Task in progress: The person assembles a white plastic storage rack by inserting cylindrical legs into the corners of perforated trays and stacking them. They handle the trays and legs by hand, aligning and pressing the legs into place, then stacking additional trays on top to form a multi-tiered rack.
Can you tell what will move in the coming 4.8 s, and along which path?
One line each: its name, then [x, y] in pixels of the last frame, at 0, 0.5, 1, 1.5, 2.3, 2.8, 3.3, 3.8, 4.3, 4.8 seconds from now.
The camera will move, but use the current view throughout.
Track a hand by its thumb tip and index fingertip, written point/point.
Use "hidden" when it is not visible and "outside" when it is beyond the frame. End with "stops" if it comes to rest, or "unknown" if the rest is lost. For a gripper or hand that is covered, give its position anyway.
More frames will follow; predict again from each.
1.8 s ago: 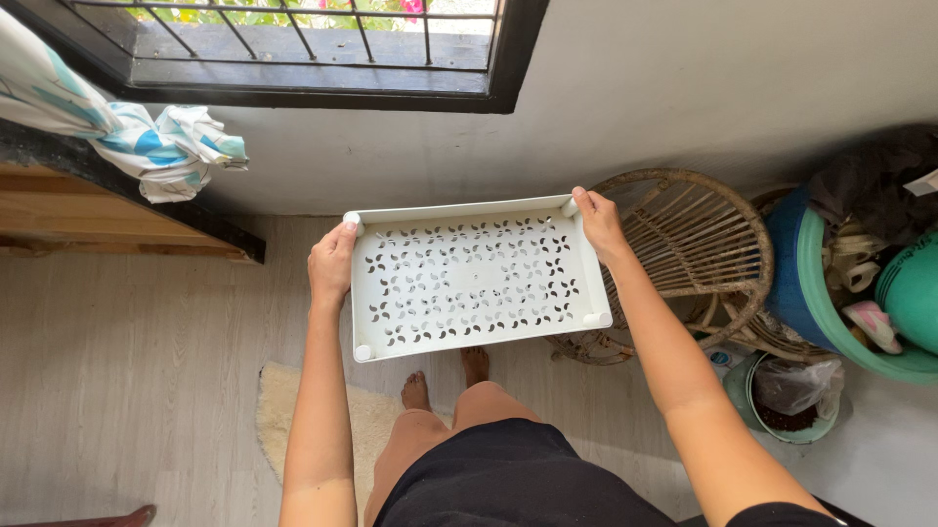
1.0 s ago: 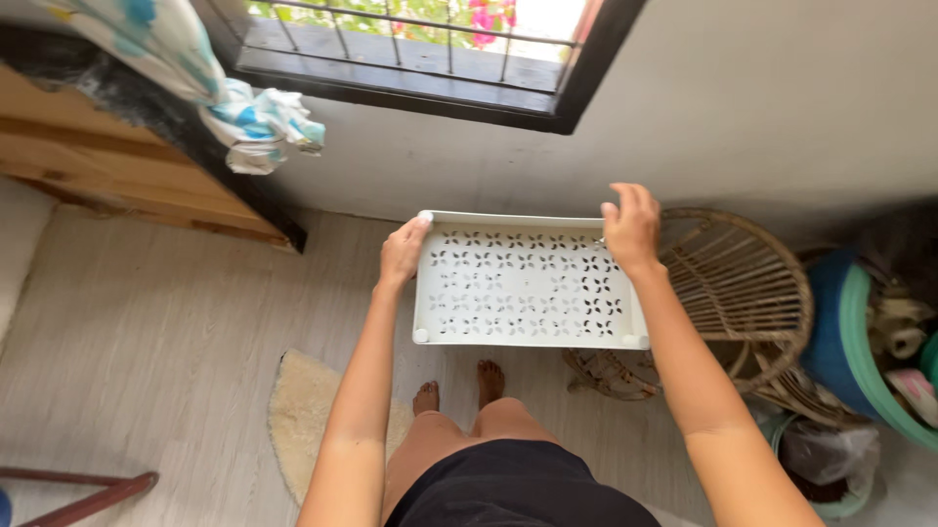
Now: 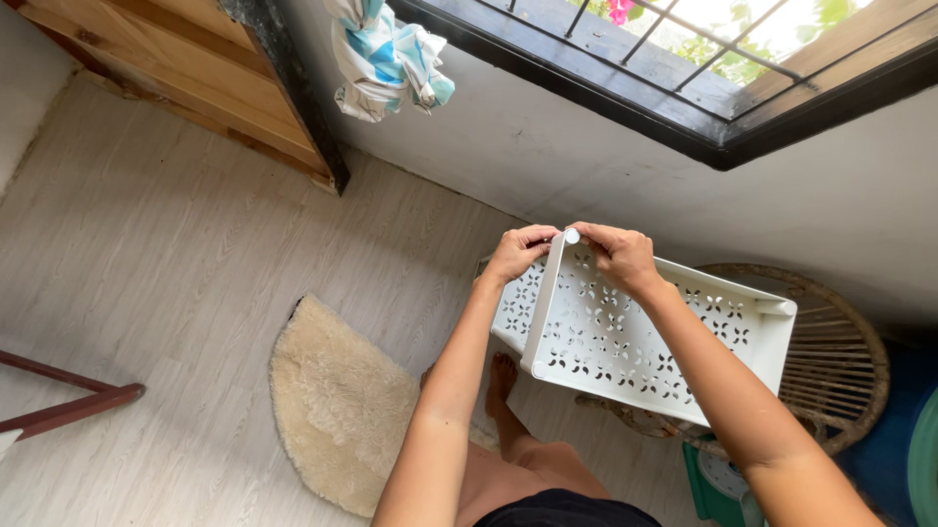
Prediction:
white perforated plastic rack tray: [657, 328] [647, 326] [658, 327] [654, 310] [630, 281] [659, 301] [666, 300] [663, 287] [648, 295] [646, 322]
left hand: [552, 246]/[559, 233] [545, 248]/[552, 235] [546, 237]/[555, 226] [802, 365]/[815, 335] [738, 369]/[767, 335] [772, 369]/[798, 341] [541, 317]/[534, 296] [538, 314]/[540, 294] [561, 224]/[539, 204] [550, 254]/[549, 217]
right hand: [592, 240]/[572, 224] [574, 191]/[562, 155] [628, 205]/[650, 165] [694, 398]/[712, 385] [641, 344]/[646, 334] [690, 366]/[693, 343] [574, 359]/[568, 320] [564, 322]/[541, 303] [634, 271]/[635, 269] [613, 276]/[618, 273]

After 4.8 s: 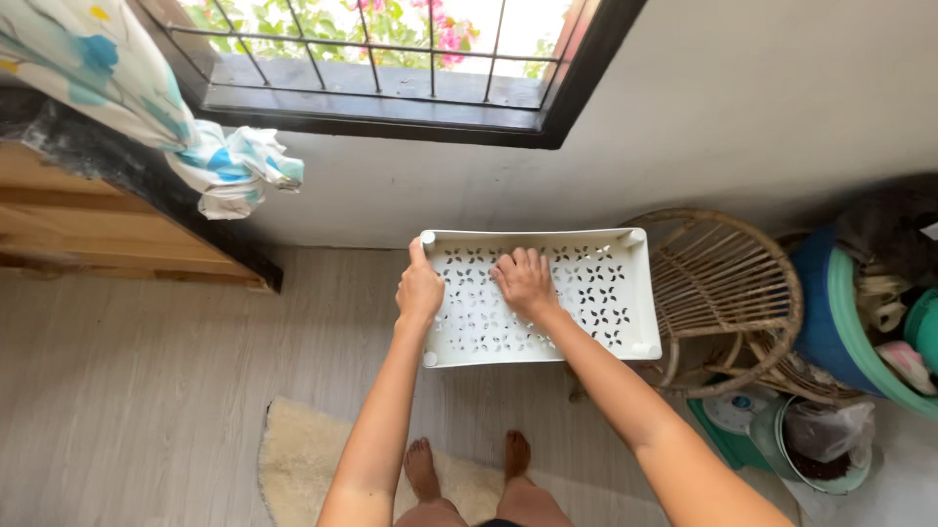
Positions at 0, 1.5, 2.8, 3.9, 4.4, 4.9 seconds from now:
white perforated plastic rack tray: [539, 296] [531, 278] [529, 268] [505, 244] [524, 243] [520, 237]
left hand: [430, 261]/[418, 226] [422, 197]/[417, 213] [583, 282]/[551, 231] [399, 246]/[387, 240] [447, 142]/[407, 115] [458, 137]/[434, 107]
right hand: [495, 262]/[503, 257] [614, 164]/[633, 126] [629, 273]/[661, 233] [605, 251]/[614, 238] [614, 247]/[623, 239] [617, 248]/[626, 236]

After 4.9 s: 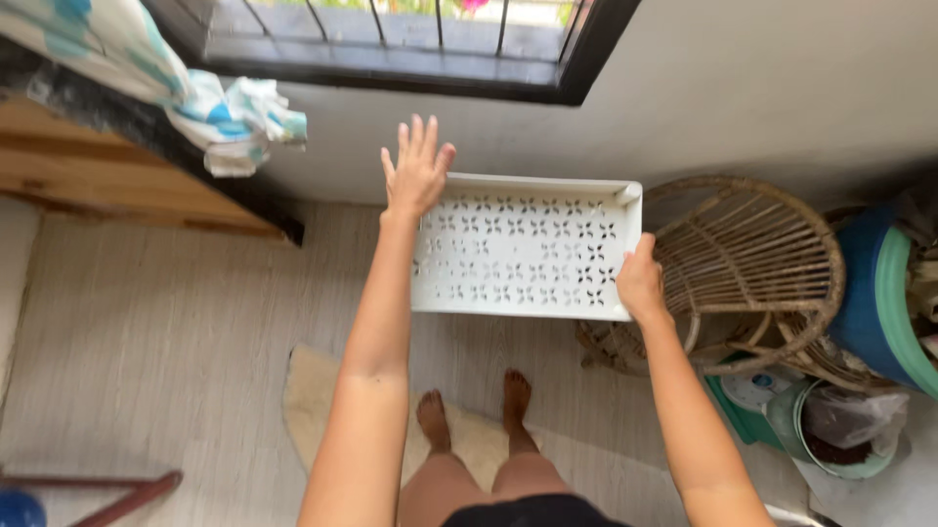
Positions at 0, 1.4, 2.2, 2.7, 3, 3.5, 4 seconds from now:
white perforated plastic rack tray: [525, 247] [507, 259] [530, 257] [515, 266] stops
left hand: [454, 148]/[430, 115] [397, 257]/[392, 242] [402, 265]/[398, 252] [403, 259]/[399, 248] [418, 270]/[394, 243] [445, 316]/[408, 279] [450, 298]/[418, 263]
right hand: [627, 260]/[637, 247] [583, 154]/[602, 114] [361, 187]/[355, 139] [604, 263]/[646, 229] [593, 308]/[633, 278] [589, 319]/[630, 290] [591, 305]/[619, 269]

